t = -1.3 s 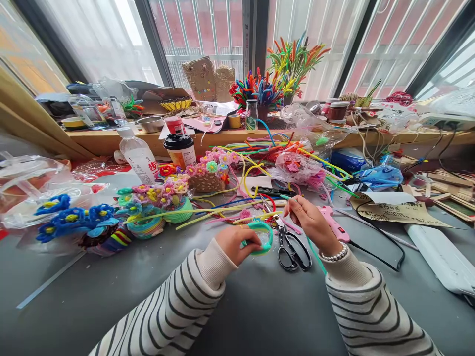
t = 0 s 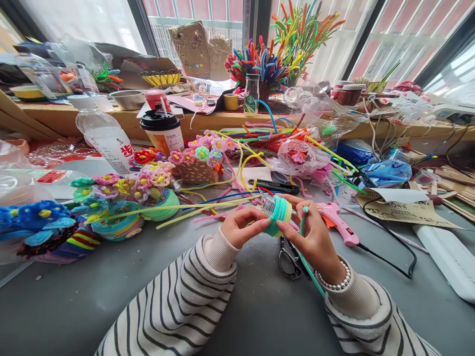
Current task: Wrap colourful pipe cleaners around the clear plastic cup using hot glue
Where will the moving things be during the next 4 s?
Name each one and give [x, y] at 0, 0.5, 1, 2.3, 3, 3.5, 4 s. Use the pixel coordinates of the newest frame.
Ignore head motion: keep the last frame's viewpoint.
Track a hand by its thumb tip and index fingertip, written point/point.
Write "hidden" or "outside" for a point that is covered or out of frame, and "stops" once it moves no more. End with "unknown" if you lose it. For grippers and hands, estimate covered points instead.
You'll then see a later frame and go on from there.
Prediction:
plastic cup wrapped in teal and yellow pipe cleaners: [277, 213] [274, 213] [277, 212] [277, 213] [278, 213] [285, 207] [302, 201]
left hand: [275, 222]/[268, 224] [271, 219]/[271, 217] [275, 224]/[270, 224] [270, 223]/[270, 220] [271, 226]/[271, 224] [240, 197]/[244, 187] [241, 197]/[241, 198]
right hand: [280, 222]/[296, 217] [278, 226]/[294, 220] [280, 224]/[297, 219] [279, 224]/[298, 219] [284, 220]/[302, 219] [305, 202]/[303, 211] [318, 194]/[299, 191]

